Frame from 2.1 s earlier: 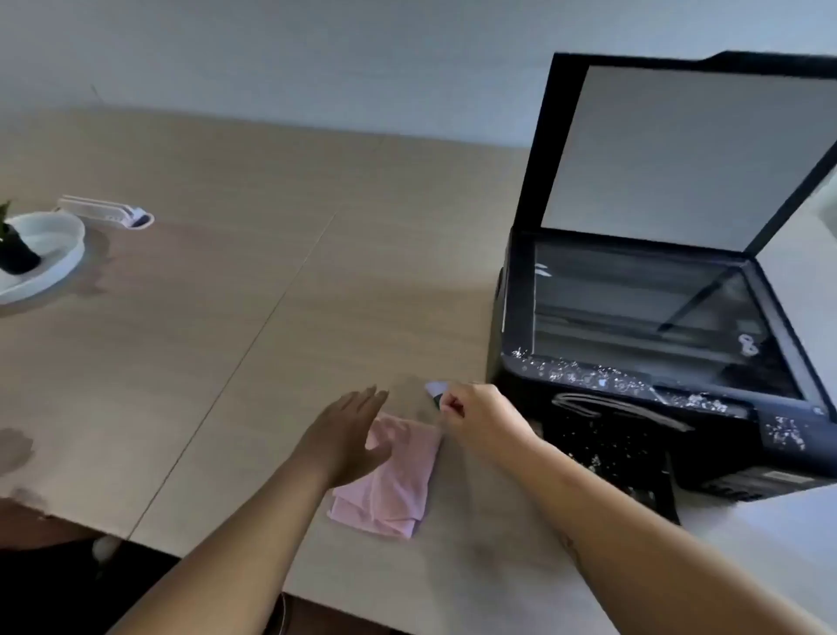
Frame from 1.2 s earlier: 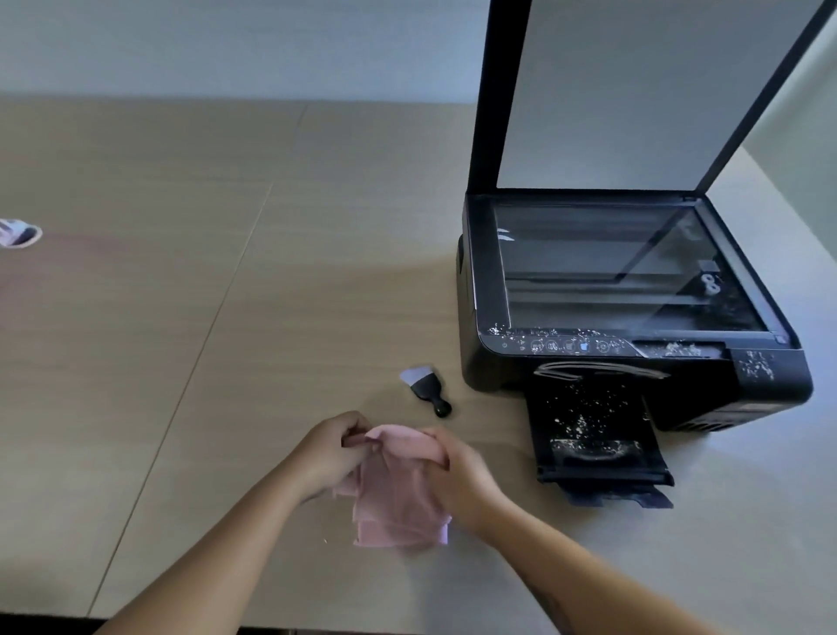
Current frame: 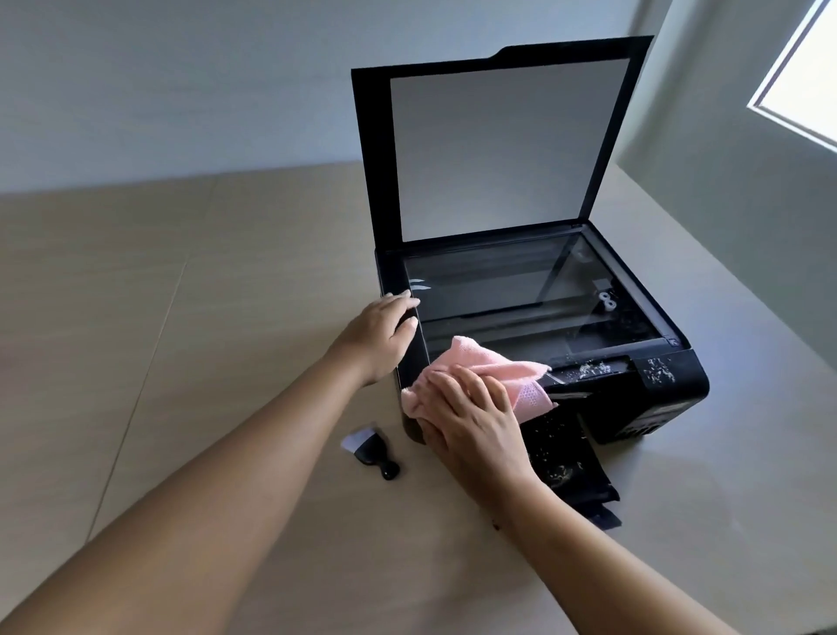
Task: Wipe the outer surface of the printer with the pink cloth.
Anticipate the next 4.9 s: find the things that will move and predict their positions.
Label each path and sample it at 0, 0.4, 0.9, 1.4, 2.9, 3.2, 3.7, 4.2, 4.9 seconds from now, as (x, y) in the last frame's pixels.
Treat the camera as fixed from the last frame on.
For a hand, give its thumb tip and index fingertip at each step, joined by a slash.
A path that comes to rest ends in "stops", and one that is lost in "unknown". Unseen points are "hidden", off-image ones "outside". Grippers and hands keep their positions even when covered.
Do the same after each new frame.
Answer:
pink cloth: (481, 373) (503, 364) (485, 364) (560, 370) (620, 365) (642, 361) (634, 356) (647, 361) (619, 362)
left hand: (411, 318)/(415, 298) (417, 325)/(415, 292) (413, 323)/(412, 289) (415, 324)/(410, 289) (447, 318)/(427, 288) (510, 403)/(472, 320) (511, 396)/(463, 317) stops
right hand: (426, 407)/(423, 387) (437, 401)/(442, 375) (420, 401)/(416, 383) (487, 393)/(491, 375) (547, 383)/(558, 365) (581, 391)/(579, 369) (564, 378)/(557, 377) (596, 374)/(587, 362) (555, 381)/(550, 356)

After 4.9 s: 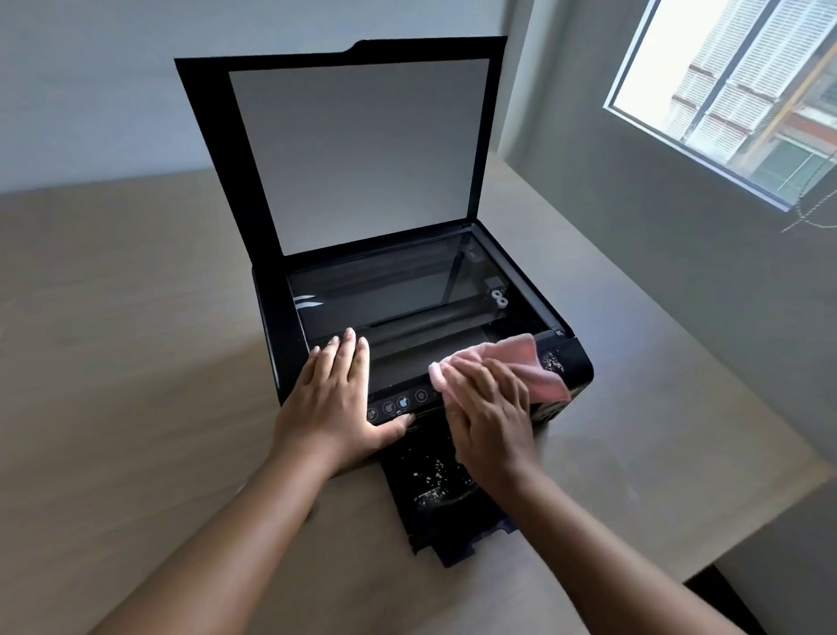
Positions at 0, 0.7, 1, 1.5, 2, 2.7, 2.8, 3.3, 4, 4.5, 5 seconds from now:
pink cloth: (510, 365) (521, 370) (527, 371) (526, 375) (591, 428) (584, 340) (554, 346) (564, 342) (516, 345) (563, 346) (542, 347)
left hand: (411, 415)/(359, 333) (411, 417)/(360, 335) (412, 415)/(360, 332) (411, 414)/(359, 333) (412, 413)/(359, 335) (454, 398)/(388, 324) (455, 401)/(388, 327) stops
right hand: (454, 392)/(449, 366) (485, 398)/(474, 369) (484, 393)/(480, 373) (491, 395)/(489, 377) (610, 384)/(603, 366) (541, 369)/(531, 343) (519, 385)/(504, 359) (533, 378)/(520, 359) (492, 395)/(461, 383) (540, 383)/(525, 353) (524, 392)/(501, 366)

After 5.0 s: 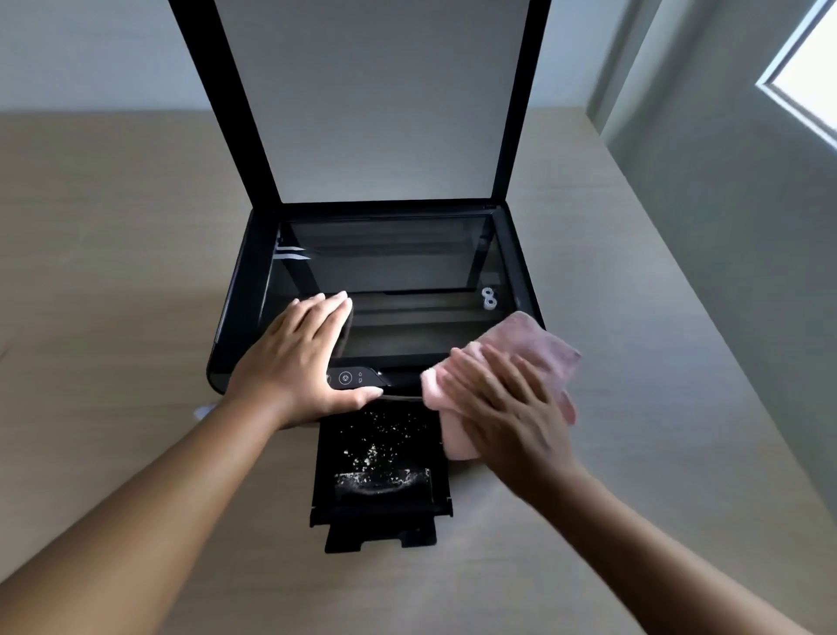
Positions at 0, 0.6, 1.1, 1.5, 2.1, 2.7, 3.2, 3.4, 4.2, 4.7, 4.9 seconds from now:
pink cloth: (507, 364) (508, 372) (481, 409) (475, 395) (482, 385) (471, 387) (466, 388) (445, 387) (271, 398) (254, 387) (309, 377)
left hand: (376, 391)/(344, 300) (386, 402)/(349, 307) (371, 391)/(346, 297) (325, 393)/(311, 284) (326, 393)/(314, 288) (327, 393)/(313, 287) (294, 394)/(293, 282) (295, 395)/(296, 285) (246, 404)/(258, 292) (215, 387)/(251, 288) (232, 303)/(256, 270)
right hand: (471, 407)/(451, 371) (477, 411)/(462, 373) (542, 397)/(532, 365) (501, 382)/(519, 353) (455, 388)/(465, 352) (455, 387)/(447, 361) (416, 392)/(441, 351) (418, 385)/(449, 344) (257, 393)/(282, 375) (246, 405)/(256, 366) (293, 407)/(298, 364)

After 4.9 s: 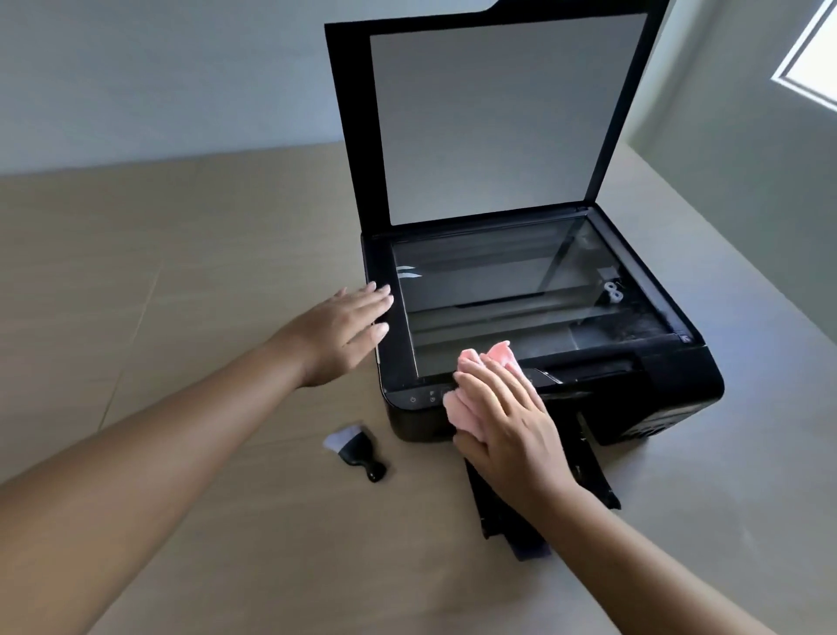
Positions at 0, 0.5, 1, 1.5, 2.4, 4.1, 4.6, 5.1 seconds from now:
pink cloth: (477, 388) (429, 393) (538, 403) (572, 399) (651, 399) (658, 476) (674, 468) (649, 450)
left hand: (383, 325)/(390, 291) (396, 294)/(392, 262) (427, 314)/(409, 279) (470, 338)/(434, 288) (469, 379)/(437, 299) (463, 366)/(438, 293) (449, 368)/(435, 294) (469, 371)/(442, 299)
right hand: (467, 419)/(463, 376) (414, 430)/(409, 381) (532, 404)/(528, 369) (583, 393)/(580, 355) (612, 419)/(632, 378) (647, 489)/(627, 465) (640, 444)/(691, 415) (625, 436)/(614, 424)

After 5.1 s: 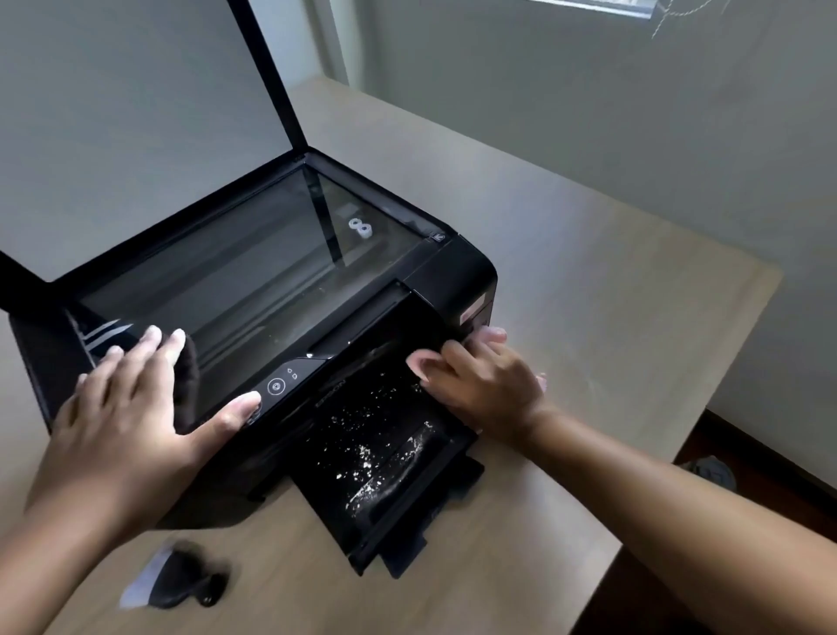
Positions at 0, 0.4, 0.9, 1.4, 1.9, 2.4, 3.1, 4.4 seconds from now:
pink cloth: (473, 359) (460, 372) (447, 380) (452, 318) (456, 289) (431, 290) (441, 301) (304, 413)
right hand: (449, 359)/(433, 354) (444, 379)/(425, 356) (453, 379)/(421, 355) (457, 316)/(469, 271) (459, 266)/(462, 228) (422, 284)/(422, 240) (427, 327)/(441, 268) (328, 382)/(368, 355)

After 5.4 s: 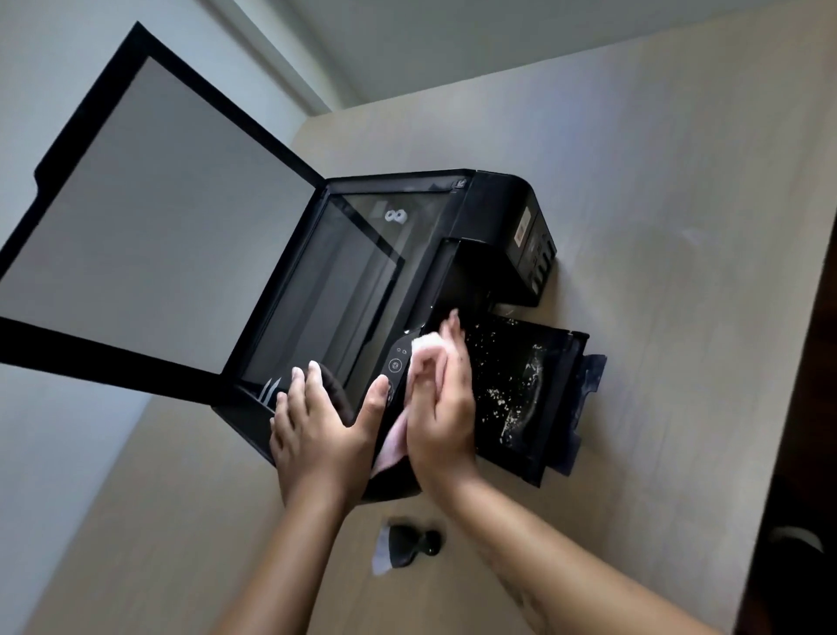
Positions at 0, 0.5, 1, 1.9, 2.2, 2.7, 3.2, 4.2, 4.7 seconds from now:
pink cloth: (416, 386) (441, 351) (401, 415) (381, 491) (380, 505) (392, 472) (422, 372) (404, 492) (502, 413)
right hand: (425, 358)/(443, 319) (451, 333)/(474, 299) (409, 392)/(433, 348) (397, 466)/(422, 411) (399, 473)/(420, 417) (405, 453)/(431, 417) (441, 327)/(422, 321) (412, 461)/(418, 444) (468, 356)/(465, 354)

